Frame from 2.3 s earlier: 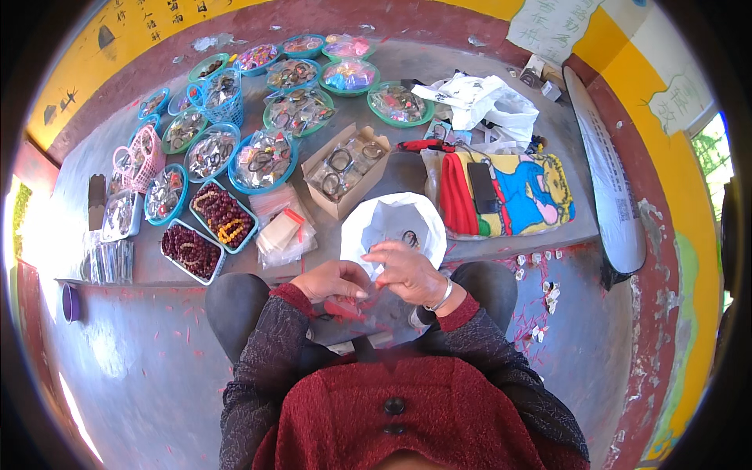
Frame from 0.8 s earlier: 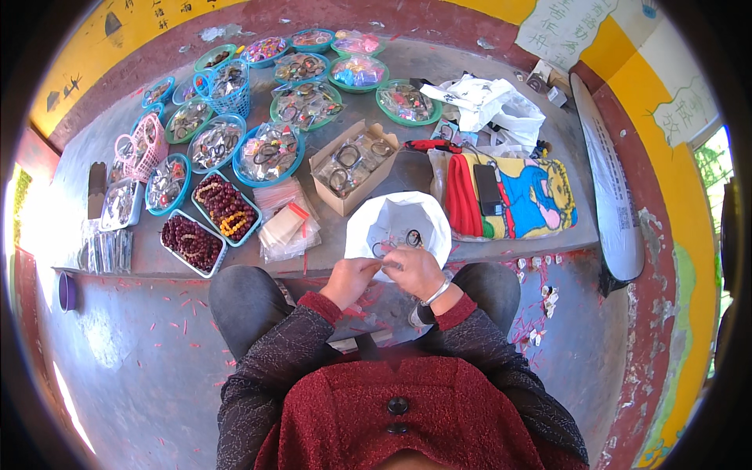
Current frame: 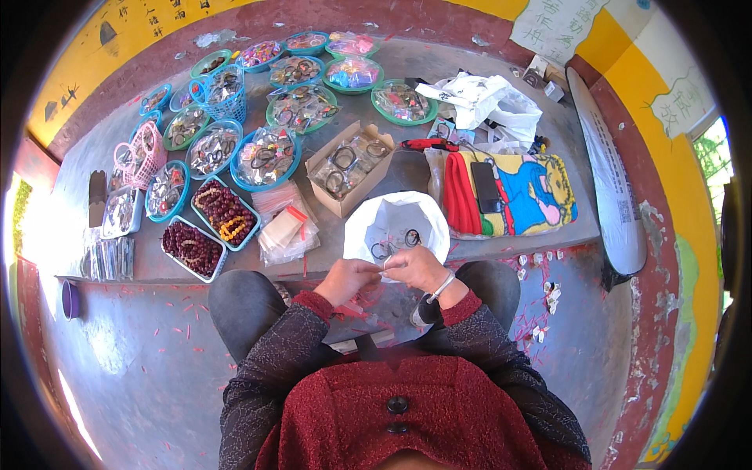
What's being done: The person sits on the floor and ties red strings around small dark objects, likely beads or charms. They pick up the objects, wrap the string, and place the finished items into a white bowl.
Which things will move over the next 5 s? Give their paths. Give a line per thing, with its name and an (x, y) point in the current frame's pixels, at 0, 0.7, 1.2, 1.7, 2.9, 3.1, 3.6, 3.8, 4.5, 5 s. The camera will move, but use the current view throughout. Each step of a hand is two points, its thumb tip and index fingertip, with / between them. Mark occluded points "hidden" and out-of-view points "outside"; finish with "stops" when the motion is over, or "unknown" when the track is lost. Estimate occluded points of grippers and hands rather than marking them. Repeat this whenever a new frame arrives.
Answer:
small clear zip bag with red strip: (382, 277) (382, 276) (385, 271) (383, 273) (369, 268) (369, 263) (334, 227) (336, 234) (349, 236) (361, 246)
black cord bracelet: (412, 237) (412, 237) (412, 237) (412, 237) (412, 237) (412, 237) (412, 237) (408, 235) (401, 231) (374, 214)
left hand: (375, 276)/(378, 273) (378, 284)/(384, 272) (371, 275)/(383, 264) (370, 275)/(383, 259) (365, 263)/(367, 262) (363, 259)/(364, 256) (334, 226)/(337, 221) (336, 232)/(336, 229) (344, 235)/(341, 237) (354, 245)/(349, 250)
right hand: (386, 273)/(387, 270) (387, 269)/(386, 275) (389, 266)/(387, 271) (388, 268)/(385, 271) (378, 282)/(375, 276) (375, 281)/(371, 273) (410, 236)/(410, 236) (413, 241)/(413, 241) (402, 233)/(406, 232) (397, 225)/(390, 210)

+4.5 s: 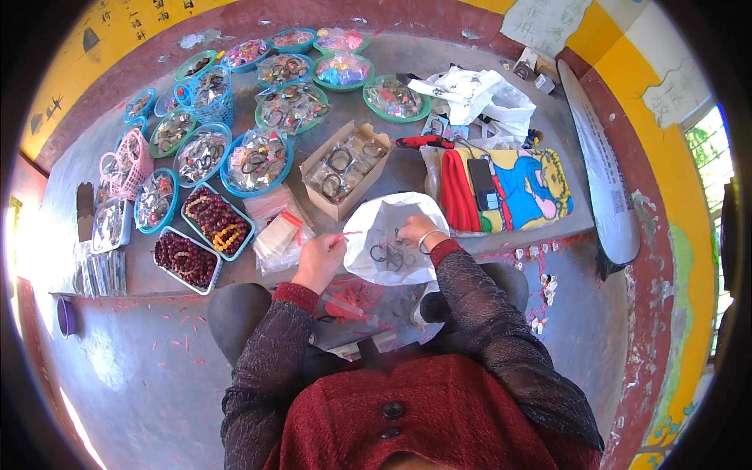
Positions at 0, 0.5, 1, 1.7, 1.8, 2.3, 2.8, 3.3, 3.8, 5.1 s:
small clear zip bag with red strip: (348, 243) (360, 252) (365, 254) (361, 251) (362, 251) (363, 258) hidden hidden hidden (364, 248)
black cord bracelet: (401, 235) (384, 228) (367, 234) (362, 238) (365, 240) (367, 251) hidden hidden hidden (367, 240)
left hand: (343, 242)/(339, 244) (354, 252)/(347, 256) (364, 256)/(362, 261) (354, 245)/(355, 248) (354, 245)/(354, 246) (354, 248)/(355, 245) (355, 252)/(358, 255) (353, 253)/(357, 252) (356, 255)/(360, 251) (355, 240)/(366, 238)
right hand: (399, 234)/(402, 232) (399, 231)/(390, 215) (372, 237)/(366, 231) (376, 236)/(372, 228) (378, 236)/(373, 229) (380, 246)/(375, 243) (380, 245)/(383, 245) (374, 252)/(372, 248) (374, 251)/(373, 250) (385, 247)/(373, 245)

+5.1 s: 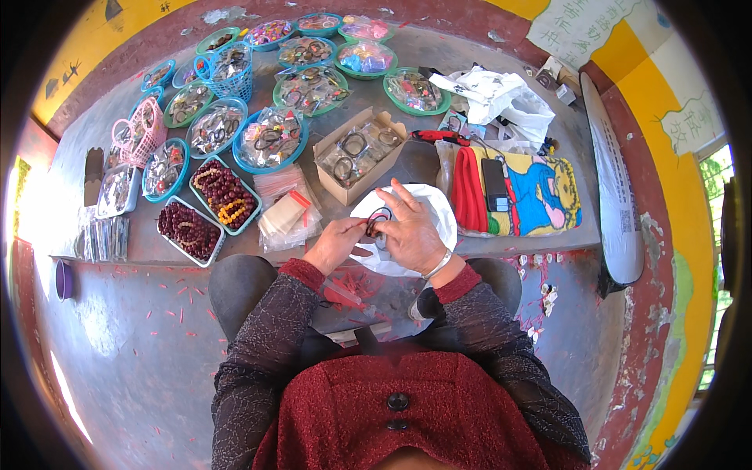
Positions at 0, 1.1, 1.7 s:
right hand: (392, 235)/(381, 231) (394, 226)/(389, 203) (387, 221)/(383, 219)

